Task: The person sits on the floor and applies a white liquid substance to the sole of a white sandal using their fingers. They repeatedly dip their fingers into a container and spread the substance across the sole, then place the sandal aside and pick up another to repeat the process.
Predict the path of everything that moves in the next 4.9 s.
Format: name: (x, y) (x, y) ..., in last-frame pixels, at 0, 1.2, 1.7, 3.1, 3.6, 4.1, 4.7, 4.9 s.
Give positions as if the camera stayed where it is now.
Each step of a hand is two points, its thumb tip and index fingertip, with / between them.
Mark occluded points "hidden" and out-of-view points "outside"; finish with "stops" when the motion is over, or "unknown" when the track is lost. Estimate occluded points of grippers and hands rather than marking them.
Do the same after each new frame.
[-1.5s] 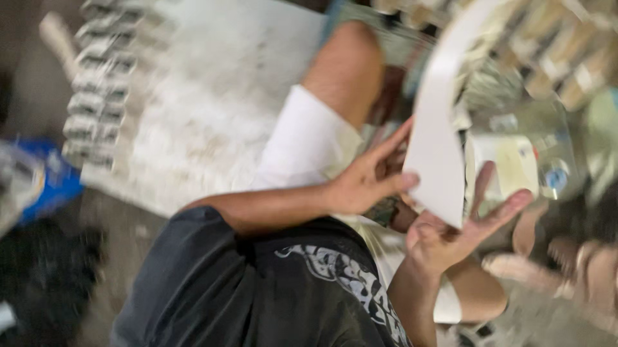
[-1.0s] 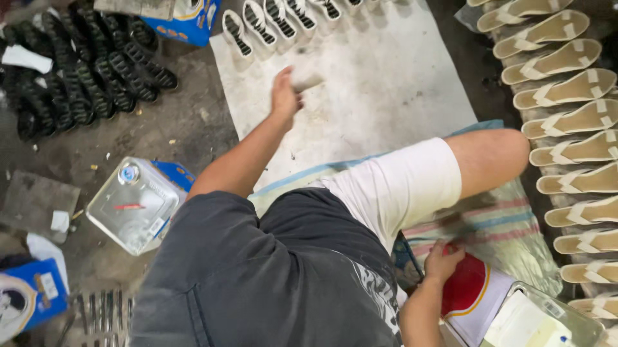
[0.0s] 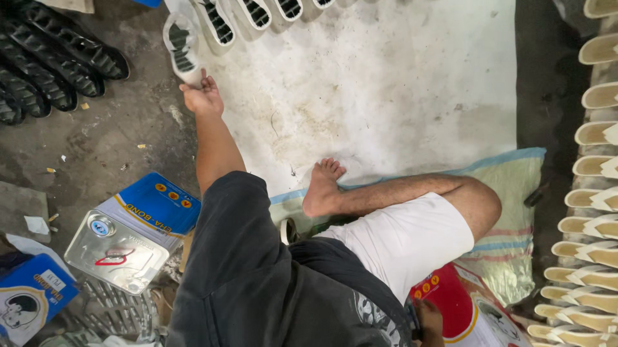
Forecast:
white wedge sandal sole: (183, 48) (177, 30) (177, 30) hidden hidden hidden hidden hidden
white wedge sandal sole: hidden hidden hidden (329, 263) (303, 289) (338, 335) (370, 333) (370, 333)
white wedge sandal sole: hidden hidden hidden (279, 270) (279, 270) (279, 270) (265, 276) (276, 279)
left hand: (168, 74)/(182, 55) (219, 36)/(199, 41) (357, 147)/(360, 134) (506, 311)/(515, 313) outside outside outside outside
right hand: (408, 270)/(414, 276) (442, 249)/(450, 255) (472, 283)/(490, 288) (276, 296)/(256, 303) (314, 255)/(275, 271) (344, 291)/(315, 312) (293, 283)/(255, 289) (280, 284)/(242, 300)

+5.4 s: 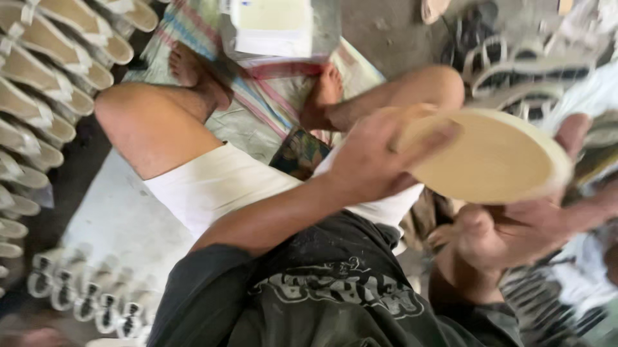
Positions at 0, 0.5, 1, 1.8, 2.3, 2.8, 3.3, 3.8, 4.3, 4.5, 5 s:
white wedge sandal sole: (483, 156) (250, 139) (268, 140) (264, 143) (269, 145) (266, 145) (277, 144) (266, 143) (267, 146) (264, 145) (260, 146)
left hand: (431, 181)/(445, 119) (214, 127)/(267, 120) (233, 128)/(273, 114) (236, 132)/(268, 105) (239, 136)/(262, 110) (242, 136)/(269, 109) (248, 132)/(279, 118) (236, 133)/(273, 118) (242, 135)/(274, 113) (241, 136)/(270, 111) (241, 136)/(264, 108)
right hand: (484, 194)/outside outside (304, 24)/(291, 40) (282, 103)/(261, 70) (284, 83)/(269, 38) (273, 143)/(252, 103) outside (309, 14)/(326, 29) (287, 142)/(263, 115) (285, 134)/(261, 100) (286, 137)/(266, 100)

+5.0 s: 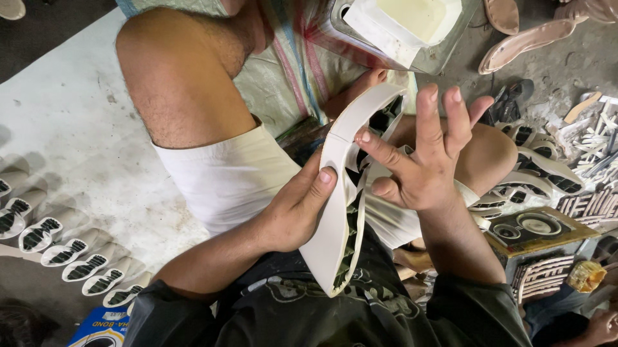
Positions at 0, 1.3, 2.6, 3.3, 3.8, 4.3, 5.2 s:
white wedge sandal sole: (344, 191) (338, 146) (315, 124) (332, 118) (325, 128) (325, 135) (320, 133)
left hand: (329, 171)/(345, 135) (321, 162)/(312, 110) (289, 129)/(317, 111) (308, 143)/(319, 103) (306, 138)/(316, 102) (305, 135)/(318, 103) (309, 158)/(291, 91)
right hand: (371, 193)/(355, 132) (409, 224)/(440, 149) (440, 36)/(429, 37) (375, 228)/(331, 166) (366, 257)/(331, 192) (368, 263)/(333, 202) (413, 243)/(421, 173)

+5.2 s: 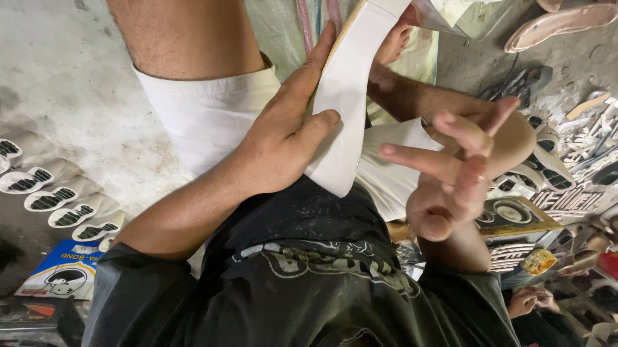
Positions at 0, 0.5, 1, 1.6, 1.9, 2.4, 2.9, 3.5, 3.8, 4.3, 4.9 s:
white wedge sandal sole: (350, 92) (342, 96) (332, 51) (363, 67) (370, 80) (371, 98) (367, 97) (338, 84) (334, 85) (360, 123) (360, 134)
left hand: (330, 120)/(323, 31) (324, 113)/(332, 45) (331, 80)/(329, 55) (316, 75)/(339, 62) (329, 85)/(349, 72) (330, 97)/(355, 86) (330, 91)/(356, 80) (312, 113)/(323, 32) (280, 29)/(330, 9) (326, 106)/(351, 51) (331, 104)/(359, 62)
right hand: (440, 232)/(480, 158) (417, 257)/(449, 182) (526, 4)/outside (479, 154)/(415, 106) (401, 207)/(347, 138) (378, 231)/(336, 160) (418, 219)/(386, 151) outside (530, 93)/(508, 25) (434, 171)/(409, 60) (419, 170)/(409, 45)

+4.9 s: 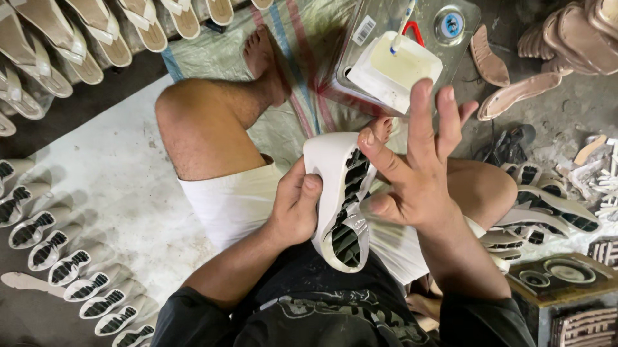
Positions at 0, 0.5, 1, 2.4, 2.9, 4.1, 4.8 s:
white wedge sandal sole: (338, 198) (340, 194) (328, 185) (352, 175) (351, 172) (350, 154) (356, 158)
left hand: (312, 179)/(333, 153) (311, 172)/(336, 153) (304, 161)/(327, 155) (323, 179)/(319, 140) (323, 182)/(315, 140) (312, 172)/(328, 136) (315, 179)/(333, 142)
right hand: (370, 212)/(351, 141) (371, 220)/(342, 150) (429, 93)/(415, 83) (365, 237)/(341, 186) (364, 253)/(338, 199) (400, 219)/(362, 177) (356, 250)/(334, 189)

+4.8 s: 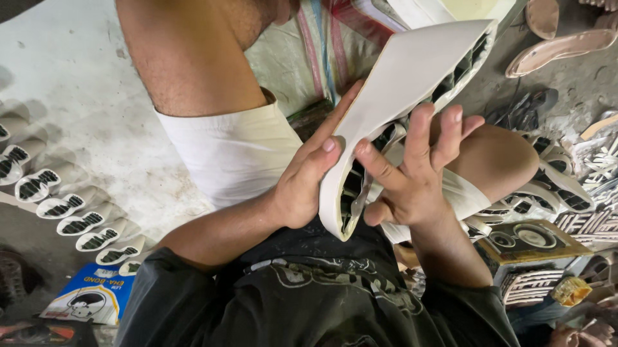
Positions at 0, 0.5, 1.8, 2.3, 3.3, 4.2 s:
white wedge sandal sole: (391, 116) (386, 109) (371, 117) (354, 96) (363, 85) (353, 167)
left hand: (335, 140)/(359, 87) (333, 130)/(356, 83) (318, 112)/(357, 87) (291, 95)/(355, 102) (317, 116)/(328, 51) (281, 100)/(350, 143)
right hand: (367, 225)/(349, 148) (369, 244)/(337, 174) (379, 264)/(337, 210) (510, 61)/(503, 34) (369, 217)/(345, 135) (478, 158)/outside

